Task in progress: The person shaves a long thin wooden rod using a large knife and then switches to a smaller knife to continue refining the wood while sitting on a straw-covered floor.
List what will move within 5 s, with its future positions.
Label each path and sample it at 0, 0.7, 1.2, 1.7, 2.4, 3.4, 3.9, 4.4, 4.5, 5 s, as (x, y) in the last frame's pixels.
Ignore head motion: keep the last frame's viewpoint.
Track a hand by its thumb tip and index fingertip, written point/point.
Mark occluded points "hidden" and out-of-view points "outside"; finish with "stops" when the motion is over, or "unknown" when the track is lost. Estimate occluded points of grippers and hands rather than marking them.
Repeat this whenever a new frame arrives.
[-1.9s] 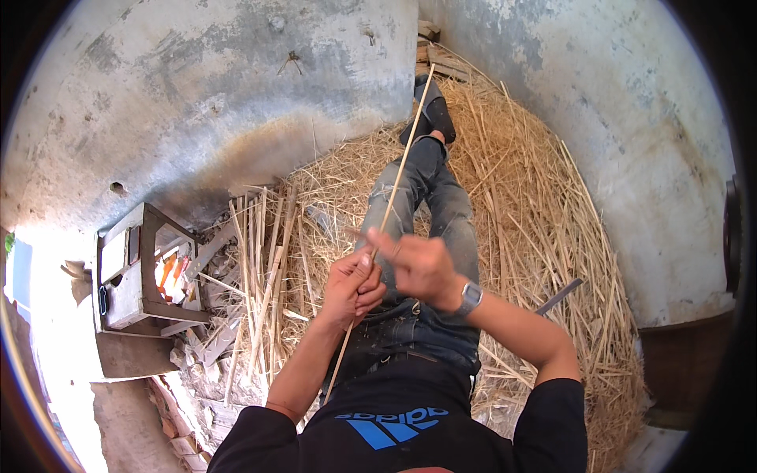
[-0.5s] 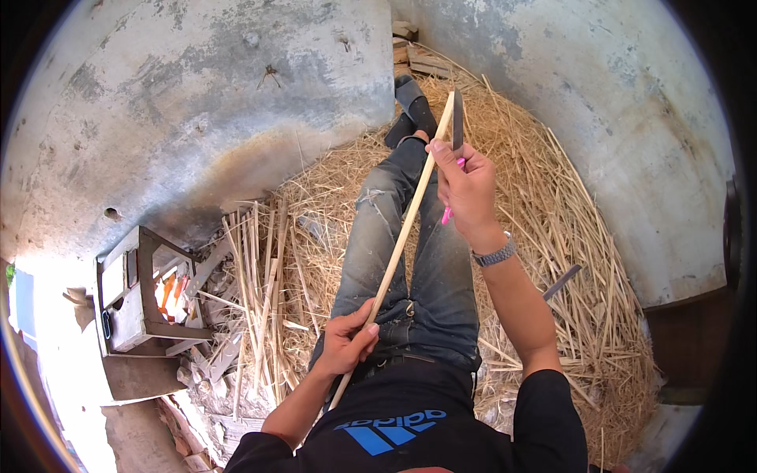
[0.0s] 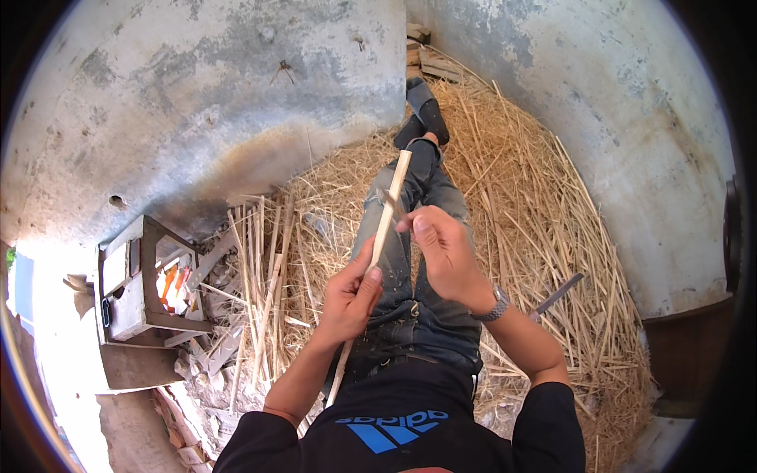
long thin wooden rod: (377, 251) (368, 261) (377, 276) (361, 265) (360, 274) (375, 275) (375, 272) (366, 272) stops
small knife with pink handle: (399, 210) (395, 209) (390, 261) (374, 240) (373, 260) (394, 223) (412, 187) (399, 208) (432, 154) (405, 189)
left hand: (377, 273)/(376, 235) (374, 288)/(376, 255) (380, 293)/(381, 260) (368, 290)/(371, 262) (367, 285)/(367, 255) (377, 282)/(382, 250) (369, 273)/(387, 248) (363, 274)/(379, 250) (360, 281)/(378, 255) (360, 275)/(385, 251)
right hand: (411, 221)/(409, 227) (411, 199)/(438, 208) (399, 258)/(425, 257) (386, 228)/(413, 228) (377, 265)/(402, 259) (398, 234)/(424, 239) (405, 218)/(428, 226) (410, 208)/(434, 218) (435, 165)/(455, 185) (384, 214)/(412, 210)

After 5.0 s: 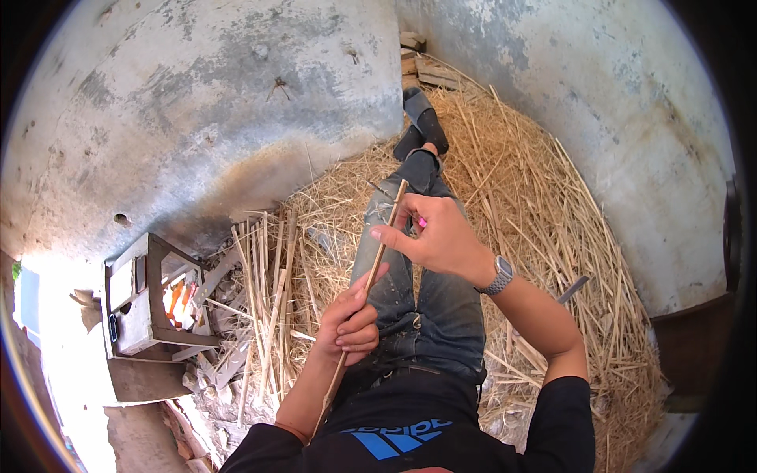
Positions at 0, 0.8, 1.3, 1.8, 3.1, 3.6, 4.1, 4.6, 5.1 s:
small knife with pink handle: (400, 205) (384, 187) (363, 226) (373, 252) (345, 265) (391, 194) (408, 181) (432, 162) (382, 239)
left hand: (358, 291)/(384, 266) (366, 296)/(384, 267) (366, 291)/(377, 260) (367, 297)/(378, 268) (368, 284)/(372, 252) (357, 298)/(374, 253) (359, 303)/(377, 263) (368, 304)/(378, 265) (375, 304)/(371, 261)
right hand: (379, 231)/(409, 226) (412, 216)/(385, 182) (401, 248)/(363, 223) (397, 267)/(372, 243) (389, 259)/(352, 233) (401, 219)/(395, 188) (385, 206)/(391, 192) (437, 164)/(413, 173) (385, 250)/(405, 252)

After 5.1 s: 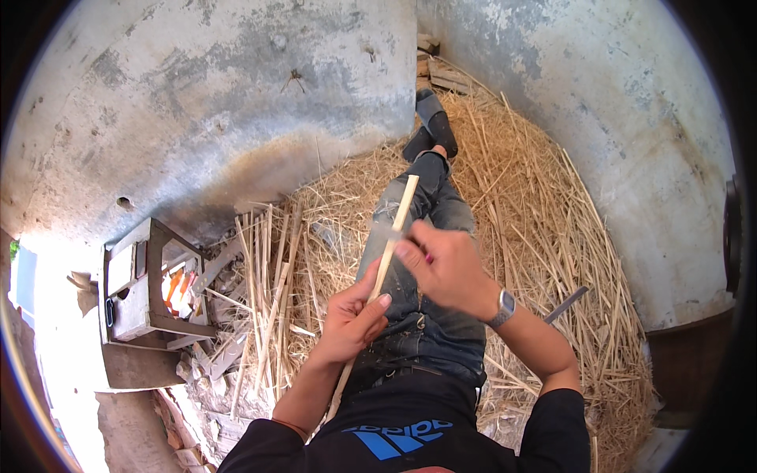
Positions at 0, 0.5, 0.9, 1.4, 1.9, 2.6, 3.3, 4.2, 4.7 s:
long thin wooden rod: (378, 281) (380, 295) (388, 277) (392, 266) (410, 269) (406, 272) (399, 264) (385, 279) (380, 271)
small knife with pink handle: (397, 236) (410, 199) (445, 199) (475, 190) (438, 194) (439, 195) (431, 181) (376, 264) (383, 229)
left hand: (386, 301)/(383, 258) (389, 315)/(384, 275) (395, 291)/(393, 255) (373, 329)/(377, 299) (383, 322)/(391, 295) (384, 323)/(395, 293) (374, 309)/(389, 282) (370, 296)/(389, 271) (369, 293)/(389, 269)
right hand: (401, 248)/(419, 251) (422, 209)/(440, 218) (430, 207)/(431, 217) (466, 186)/(468, 188) (448, 201)/(455, 187) (454, 209)/(442, 183) (446, 210)/(430, 186) (411, 269)/(383, 255) (418, 238)/(398, 225)

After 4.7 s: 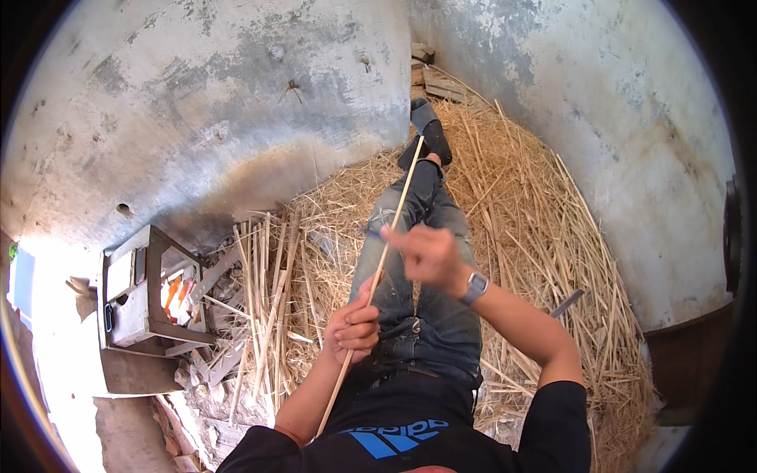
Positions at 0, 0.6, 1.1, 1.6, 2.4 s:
long thin wooden rod: (376, 277) (403, 260) (421, 259) (419, 259) (400, 251)
small knife with pink handle: (378, 235) (457, 183) (470, 183) (453, 166) (415, 191)
left hand: (365, 298)/(385, 274) (373, 304)/(393, 276) (376, 338)/(393, 316) (384, 343)/(389, 316) (385, 313)/(387, 289)
right hand: (413, 243)/(392, 231) (426, 210)/(430, 184) (446, 191)/(444, 198) (462, 185)/(460, 156) (435, 222)/(416, 186)

